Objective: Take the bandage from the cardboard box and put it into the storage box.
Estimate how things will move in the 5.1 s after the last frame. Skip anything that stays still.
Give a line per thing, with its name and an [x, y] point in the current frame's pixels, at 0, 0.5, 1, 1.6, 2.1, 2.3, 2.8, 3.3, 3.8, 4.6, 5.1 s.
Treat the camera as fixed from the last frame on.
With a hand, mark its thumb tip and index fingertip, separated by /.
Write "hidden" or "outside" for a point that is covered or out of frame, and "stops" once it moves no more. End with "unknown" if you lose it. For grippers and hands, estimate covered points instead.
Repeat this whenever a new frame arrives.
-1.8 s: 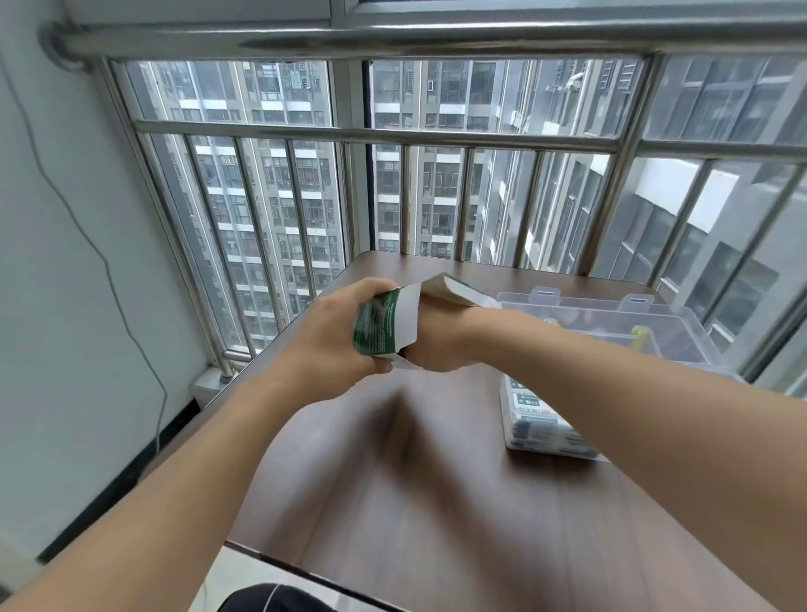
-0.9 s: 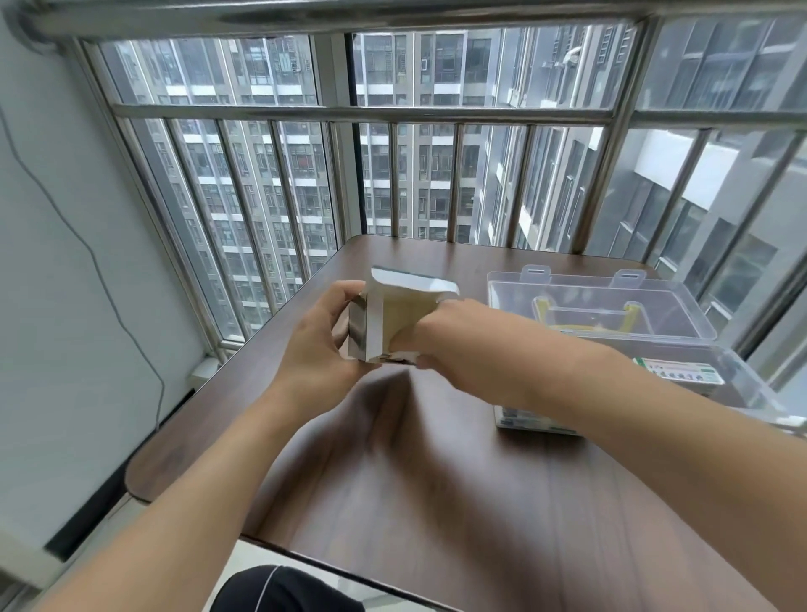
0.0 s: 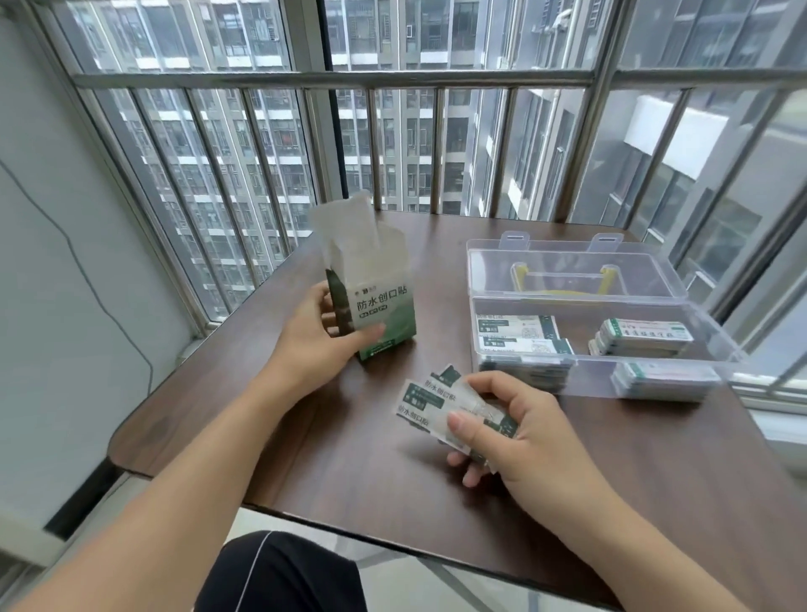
bunch of wrapped bandages: [451, 411] [486, 427] [535, 422] [518, 421] [558, 362] [561, 287] [533, 306] [520, 317] [524, 330] stops
left hand: [385, 337]/[358, 292] [492, 396]/[462, 358] [493, 370]/[484, 372] [492, 378]/[491, 389] [546, 330]/[541, 336] [555, 250]/[539, 263] [498, 299]/[500, 291] [483, 316]/[499, 310] [502, 320]/[506, 312] [510, 331]/[517, 321] [518, 332]/[520, 317]
right hand: [451, 421]/[450, 401] [472, 449]/[464, 406] [516, 430]/[531, 423] [510, 427]/[514, 401] [579, 364]/[570, 327] [588, 294]/[590, 290] [567, 307]/[567, 309] [539, 318]/[546, 321] [564, 308]/[585, 323] [551, 351]/[552, 354] [532, 340]/[565, 355]

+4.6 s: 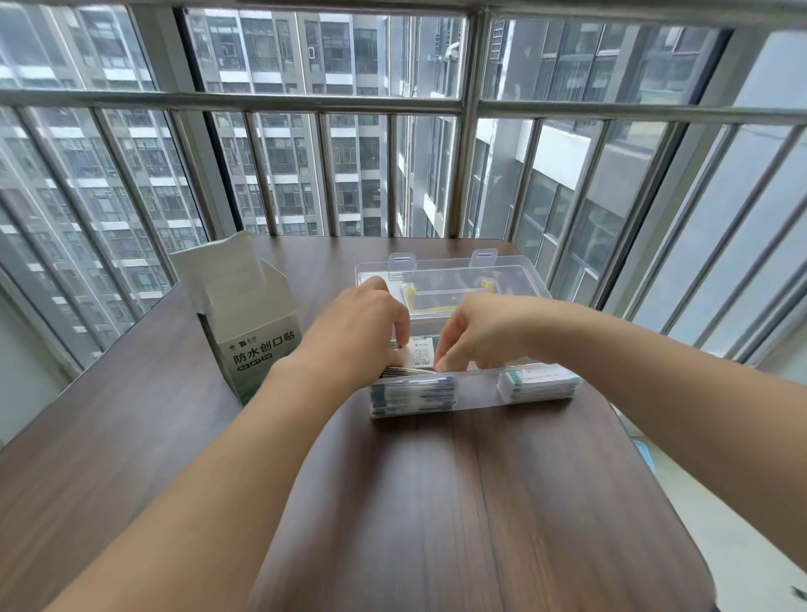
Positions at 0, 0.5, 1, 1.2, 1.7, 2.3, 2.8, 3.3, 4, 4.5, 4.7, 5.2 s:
bunch of wrapped bandages: [417, 356] [411, 355] [411, 354] [408, 353] [405, 357] [401, 361] [412, 354] [422, 348] stops
right hand: [439, 369]/[440, 372] [420, 361]/[446, 373] [414, 375]/[425, 385] [417, 371]/[421, 374] [414, 381]/[431, 364] [416, 374]/[433, 365] [405, 371]/[403, 371] [455, 330]/[455, 328] [438, 380]/[462, 363] [450, 334]/[461, 335] [448, 334]/[450, 339] [444, 354]/[447, 355]

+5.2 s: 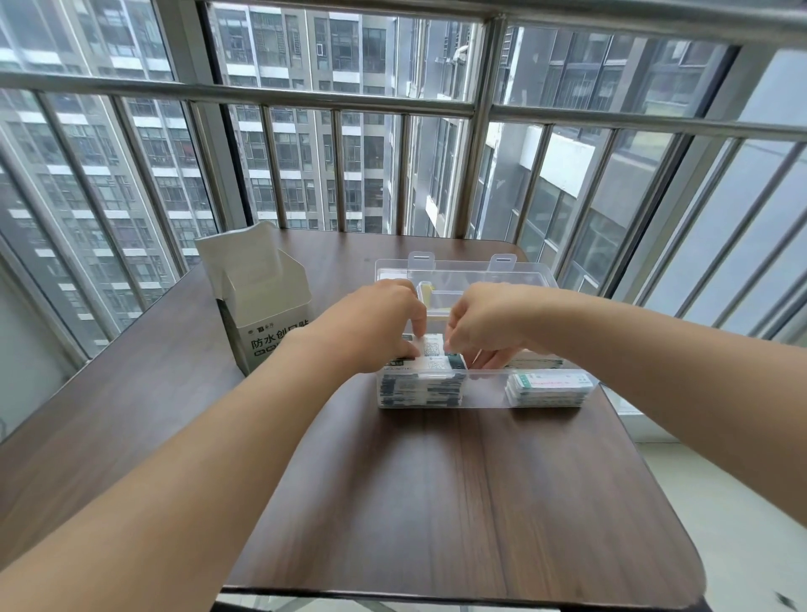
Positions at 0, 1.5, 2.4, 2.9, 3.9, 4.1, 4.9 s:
bunch of wrapped bandages: [429, 346] [423, 342] [411, 340] [411, 340] hidden hidden hidden
clear plastic storage box with yellow handle: [478, 341] [478, 341] [477, 339] [482, 331] [489, 358] [491, 359] [476, 340]
left hand: [419, 351]/[421, 334] [424, 339]/[427, 326] [362, 259]/[370, 293] [356, 252]/[388, 279] [406, 325]/[422, 301] [406, 326]/[424, 299] [393, 281]/[390, 265]
right hand: [451, 348]/[454, 350] [424, 338]/[423, 335] [578, 310]/[546, 308] [605, 274]/[562, 293] [554, 326]/[539, 300] [554, 329]/[541, 300] [559, 269]/[544, 262]

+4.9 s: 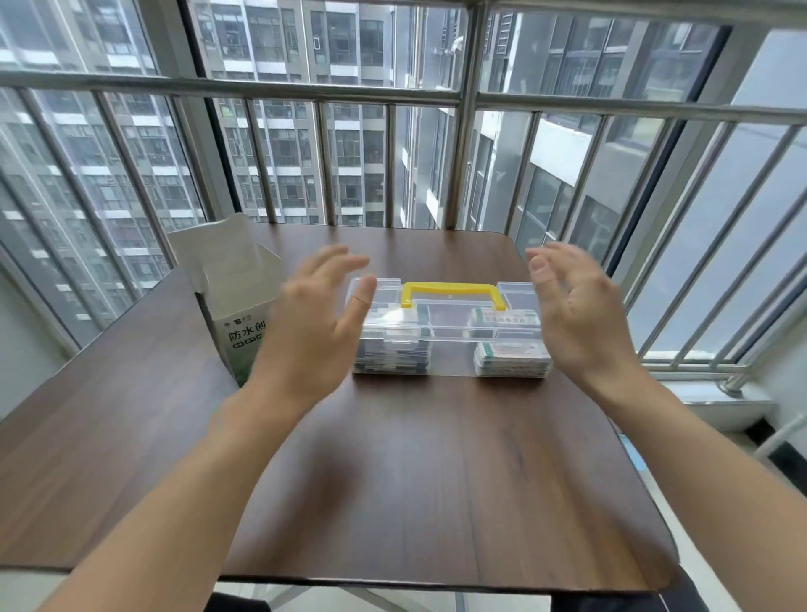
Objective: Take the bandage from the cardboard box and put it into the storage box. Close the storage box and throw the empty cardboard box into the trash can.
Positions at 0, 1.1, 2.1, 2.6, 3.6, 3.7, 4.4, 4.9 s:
green and white cardboard box: [236, 315] [235, 332] [256, 363] [258, 366] [269, 358] [269, 359] [107, 386] outside
left hand: [366, 270]/[366, 255] [238, 342]/[157, 294] [232, 355]/[181, 319] [218, 337]/[238, 314] [249, 355]/[248, 327] [257, 350]/[244, 300] [75, 333]/[60, 327] outside
right hand: [537, 256]/[524, 250] [216, 289]/[239, 260] [240, 318]/[238, 308] [261, 335]/[245, 320] [264, 342]/[269, 337] [259, 343]/[265, 334] [99, 379]/[140, 334] outside

